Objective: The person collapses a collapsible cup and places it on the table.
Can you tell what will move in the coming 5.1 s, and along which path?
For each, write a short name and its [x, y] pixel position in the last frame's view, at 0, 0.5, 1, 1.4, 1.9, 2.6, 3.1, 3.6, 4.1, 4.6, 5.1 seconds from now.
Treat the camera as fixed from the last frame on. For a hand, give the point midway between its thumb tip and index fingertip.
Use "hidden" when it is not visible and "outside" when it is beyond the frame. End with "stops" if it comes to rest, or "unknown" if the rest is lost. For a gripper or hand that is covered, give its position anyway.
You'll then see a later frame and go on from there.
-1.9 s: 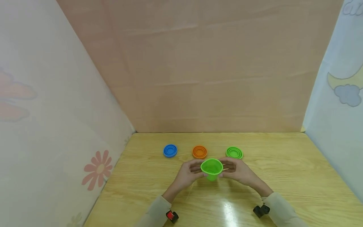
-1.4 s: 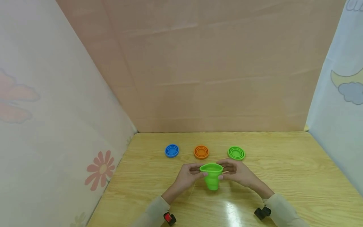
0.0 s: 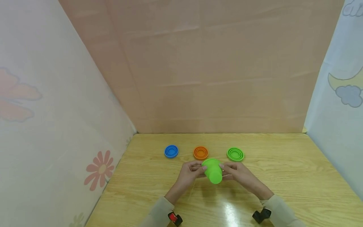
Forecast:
left hand: [211, 168] [210, 170] [210, 169] [209, 172] [210, 172] [211, 174] [213, 175] [212, 177] [213, 177] [207, 175] [210, 177]
right hand: [223, 170] [221, 169] [221, 169] [221, 172] [223, 172] [222, 175] [222, 179] [222, 177] stops

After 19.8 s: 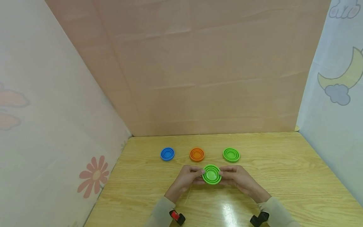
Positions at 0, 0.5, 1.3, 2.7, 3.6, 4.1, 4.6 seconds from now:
green collapsible cup: [212, 174] [213, 175] [217, 169] [258, 155] [263, 156] stops
left hand: [210, 174] [209, 174] [213, 168] [255, 155] [262, 157] [261, 156] unknown
right hand: [221, 174] [223, 175] [228, 170] [272, 154] [274, 154] [276, 155] [277, 154]

